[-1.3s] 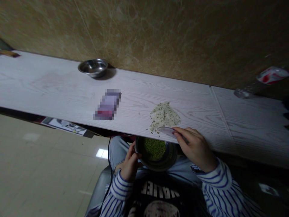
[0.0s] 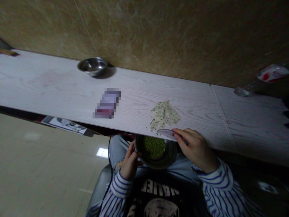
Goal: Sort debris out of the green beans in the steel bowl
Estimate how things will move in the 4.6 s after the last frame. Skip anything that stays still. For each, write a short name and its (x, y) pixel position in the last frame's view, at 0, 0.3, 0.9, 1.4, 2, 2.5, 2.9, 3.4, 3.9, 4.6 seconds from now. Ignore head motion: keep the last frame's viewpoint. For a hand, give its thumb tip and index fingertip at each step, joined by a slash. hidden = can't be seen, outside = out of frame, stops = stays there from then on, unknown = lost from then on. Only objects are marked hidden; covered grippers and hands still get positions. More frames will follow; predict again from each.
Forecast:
steel bowl of green mung beans: (155, 151) (156, 151) (153, 150) (152, 149) (148, 148) (149, 148) (151, 149) (151, 149) (149, 149) (150, 153)
clear plastic semicircular scraper: (167, 134) (163, 136) (159, 132) (156, 132) (155, 128) (159, 135) (164, 131) (160, 132) (157, 131) (172, 132)
left hand: (139, 152)/(137, 139) (140, 152)/(138, 139) (138, 151)/(135, 139) (136, 151)/(134, 138) (134, 151)/(131, 137) (134, 151)/(131, 138) (135, 151)/(133, 138) (135, 151)/(133, 138) (134, 152)/(132, 138) (134, 156)/(131, 144)
right hand: (176, 134)/(171, 131) (174, 137)/(168, 134) (169, 133)/(164, 129) (167, 134)/(161, 130) (164, 130)/(159, 126) (169, 135)/(163, 132) (173, 133)/(169, 128) (171, 134)/(166, 130) (167, 133)/(161, 129) (181, 135)/(176, 130)

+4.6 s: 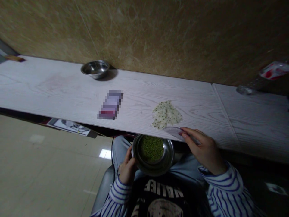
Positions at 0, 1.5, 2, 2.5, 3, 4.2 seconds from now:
clear plastic semicircular scraper: (174, 131) (164, 120) (162, 117) (159, 126) (170, 131) (167, 134)
left hand: (137, 157)/(134, 145) (139, 150)/(135, 139) (139, 152)/(136, 139) stops
right hand: (183, 135)/(178, 130) (173, 120)/(168, 116) (171, 118)/(167, 113) (168, 126)/(162, 122) (179, 131)/(173, 127) (176, 134)/(170, 131)

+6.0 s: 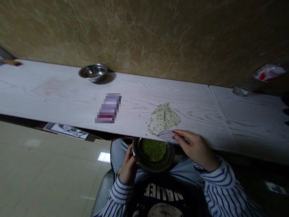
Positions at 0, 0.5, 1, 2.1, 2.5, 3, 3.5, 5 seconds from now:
clear plastic semicircular scraper: (168, 135) (168, 134) (166, 136) (169, 133) (168, 133) (167, 133) (166, 135) (161, 135)
right hand: (176, 136)/(171, 131) (177, 135)/(172, 130) (175, 136)/(170, 132) (177, 133)/(172, 129) (177, 133)/(171, 128) (176, 134)/(170, 129) (174, 135)/(169, 130) (171, 135)/(165, 130)

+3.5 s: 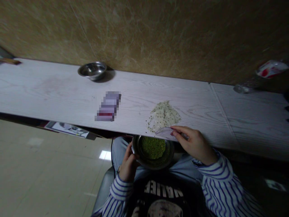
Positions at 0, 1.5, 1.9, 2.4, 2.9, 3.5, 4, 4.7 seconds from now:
clear plastic semicircular scraper: (165, 133) (161, 133) (167, 127) (162, 129) (164, 132) (165, 130) (165, 129) (162, 130)
right hand: (174, 132)/(168, 128) (170, 133)/(164, 128) (175, 127)/(171, 122) (170, 129)/(165, 125) (171, 132)/(167, 127) (173, 130)/(169, 126) (172, 129)/(168, 125) (169, 130)/(165, 126)

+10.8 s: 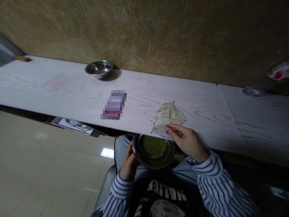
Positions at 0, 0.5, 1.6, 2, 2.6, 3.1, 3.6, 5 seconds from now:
steel bowl of green mung beans: (154, 151) (152, 150) (153, 152) (154, 152) (154, 152) (157, 151) (159, 150) (160, 150)
clear plastic semicircular scraper: (161, 130) (160, 129) (154, 121) (170, 117) (160, 101) (161, 115) (170, 107) (161, 124)
left hand: (139, 153)/(136, 140) (137, 154)/(134, 140) (138, 151)/(135, 140) (138, 151)/(136, 140) (139, 152)/(135, 140) (141, 150)/(138, 138) (144, 149)/(140, 137) (145, 150)/(141, 137)
right hand: (169, 130)/(165, 126) (168, 130)/(163, 125) (161, 124)/(157, 119) (176, 118)/(173, 113) (167, 99)/(163, 100) (168, 110)/(163, 112) (178, 106)/(173, 105) (168, 124)/(162, 122)

